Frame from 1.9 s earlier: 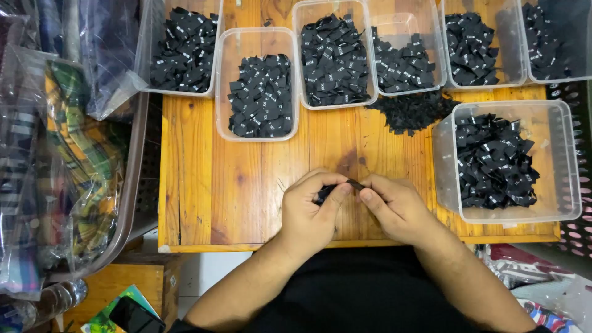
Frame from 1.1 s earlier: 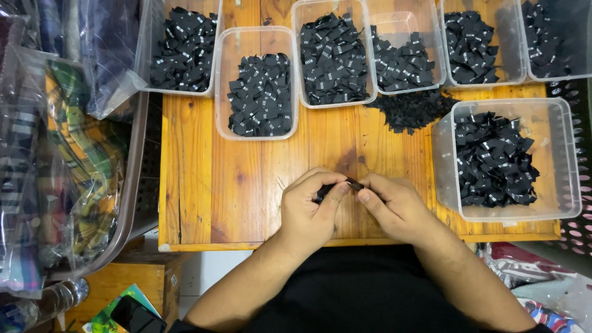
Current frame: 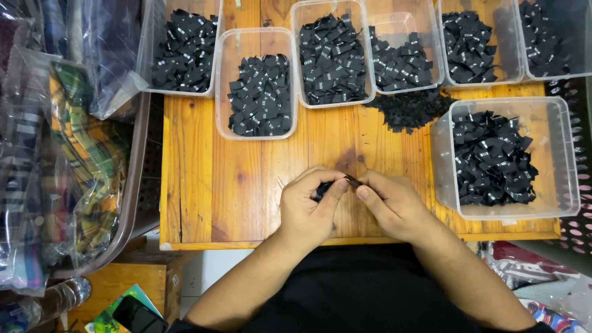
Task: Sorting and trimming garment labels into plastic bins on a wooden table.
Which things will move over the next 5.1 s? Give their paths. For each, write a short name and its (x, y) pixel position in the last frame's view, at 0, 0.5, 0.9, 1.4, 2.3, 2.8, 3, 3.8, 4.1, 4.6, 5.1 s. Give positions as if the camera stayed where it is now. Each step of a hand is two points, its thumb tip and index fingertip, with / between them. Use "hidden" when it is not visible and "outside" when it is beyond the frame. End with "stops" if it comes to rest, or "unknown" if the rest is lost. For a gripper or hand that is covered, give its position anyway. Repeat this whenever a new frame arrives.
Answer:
metal thread snips: (358, 184) (358, 184) (359, 179) (357, 183) (364, 171) (357, 182) (357, 182) (357, 183) (356, 184) (359, 177) (378, 182)
left hand: (345, 178)/(348, 181) (346, 178)/(348, 181) (347, 177)/(349, 180) (346, 179)/(348, 180) (343, 178)/(346, 169) (343, 179)/(345, 174) (343, 180)/(346, 177) (341, 181)/(345, 181) (342, 181)/(344, 181) (343, 180)/(346, 177) (346, 177)/(344, 169)
right hand: (362, 185)/(357, 197) (362, 185)/(357, 197) (365, 179)/(359, 196) (361, 183)/(356, 197) (371, 174)/(358, 194) (361, 183)/(352, 194) (361, 182)/(352, 195) (360, 185)/(351, 195) (359, 185)/(352, 196) (364, 179)/(353, 188) (355, 191)/(357, 181)

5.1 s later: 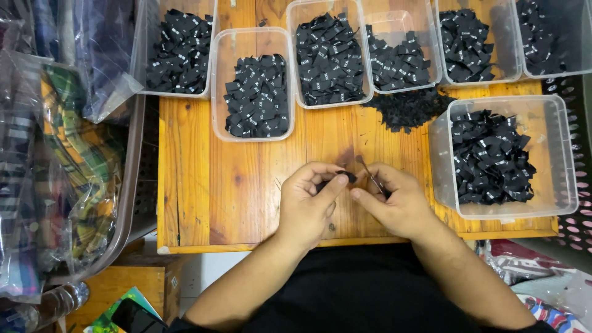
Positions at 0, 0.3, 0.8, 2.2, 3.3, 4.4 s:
metal thread snips: (376, 182) (381, 177) (383, 177) (372, 176) (359, 185) (361, 187)
black garment label: (348, 176) (347, 177) (362, 192) (338, 177) (345, 177) (349, 180)
left hand: (344, 178)/(342, 170) (343, 180)/(341, 174) (322, 166)/(333, 166) (333, 175)/(342, 169) (341, 179)/(344, 176) (345, 183)/(346, 181)
right hand: (354, 192)/(355, 182) (361, 186)/(358, 176) (370, 195)/(367, 192) (380, 183)/(360, 182) (367, 192)/(350, 198) (366, 191)/(348, 191)

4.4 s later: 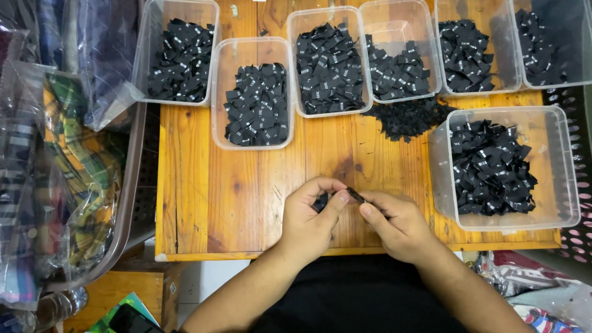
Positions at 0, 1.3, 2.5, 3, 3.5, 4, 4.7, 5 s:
metal thread snips: (360, 198) (360, 199) (359, 198) (359, 196) (371, 181) (370, 179) (387, 201) (386, 209)
small bunch of black garment labels: (320, 202) (318, 201) (319, 201) (318, 201) (317, 200) (244, 158) (327, 198) (334, 200)
left hand: (344, 193)/(345, 191) (344, 189)/(344, 185) (344, 195)/(343, 192) (344, 192)/(343, 188) (348, 191)/(347, 179) (281, 138)/(276, 129) (317, 171)/(346, 159) (314, 180)/(346, 165)
right hand: (365, 202)/(346, 201) (362, 200)/(342, 200) (359, 199)/(343, 198) (362, 200)/(345, 196) (380, 188)/(357, 185) (379, 188)/(356, 183) (369, 209)/(365, 189) (358, 212)/(362, 202)

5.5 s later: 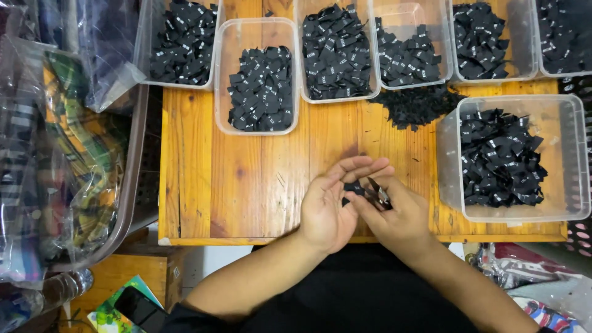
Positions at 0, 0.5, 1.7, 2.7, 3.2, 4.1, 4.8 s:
metal thread snips: (380, 194) (383, 195) (398, 191) (399, 193) (403, 184) stops
small bunch of black garment labels: (349, 192) (345, 193) (351, 197) (343, 194) (340, 187) (338, 194) (335, 189)
black garment label: hidden (352, 186) (358, 189) (347, 182) (361, 176) (371, 187) (372, 180)
left hand: (334, 175)/(368, 156) (333, 172)/(364, 152) (359, 172)/(374, 173) (341, 168)/(368, 151) (372, 177)/(371, 169) (372, 191)/(376, 164) (369, 182)/(369, 173)
right hand: (351, 191)/(365, 185) (357, 187)/(360, 182) (363, 185)/(361, 176) (371, 183)/(369, 178) (373, 182)/(375, 175) (376, 183)/(375, 178) (378, 184)/(377, 179)

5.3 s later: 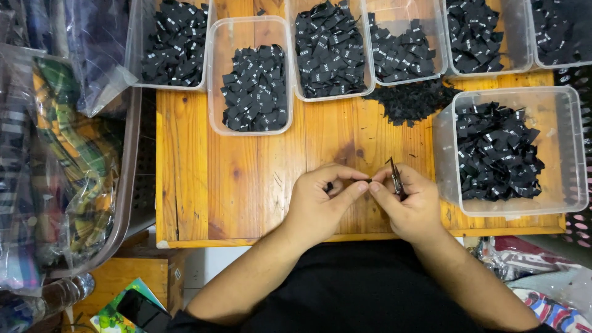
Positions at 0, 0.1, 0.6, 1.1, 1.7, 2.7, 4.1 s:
metal thread snips: (397, 179) (398, 179) (398, 178) (365, 182) (362, 184) (367, 191) (364, 192)
small bunch of black garment labels: (328, 187) (328, 187) (329, 186) (323, 176) (324, 179) hidden hidden
black garment label: (368, 179) (367, 180) (365, 177) (349, 169) (351, 173) (352, 178) (348, 177)
left hand: (366, 185)/(365, 178) (366, 185)/(365, 178) (364, 179)/(363, 170) (344, 174)/(347, 168) (348, 177)/(352, 172) (347, 177)/(351, 179) (343, 175)/(346, 178)
right hand: (372, 182)/(373, 180) (371, 179)/(373, 176) (378, 177)/(372, 174) (369, 182)/(353, 191) (366, 184)/(354, 193) (361, 189)/(353, 194) (357, 190)/(353, 194)

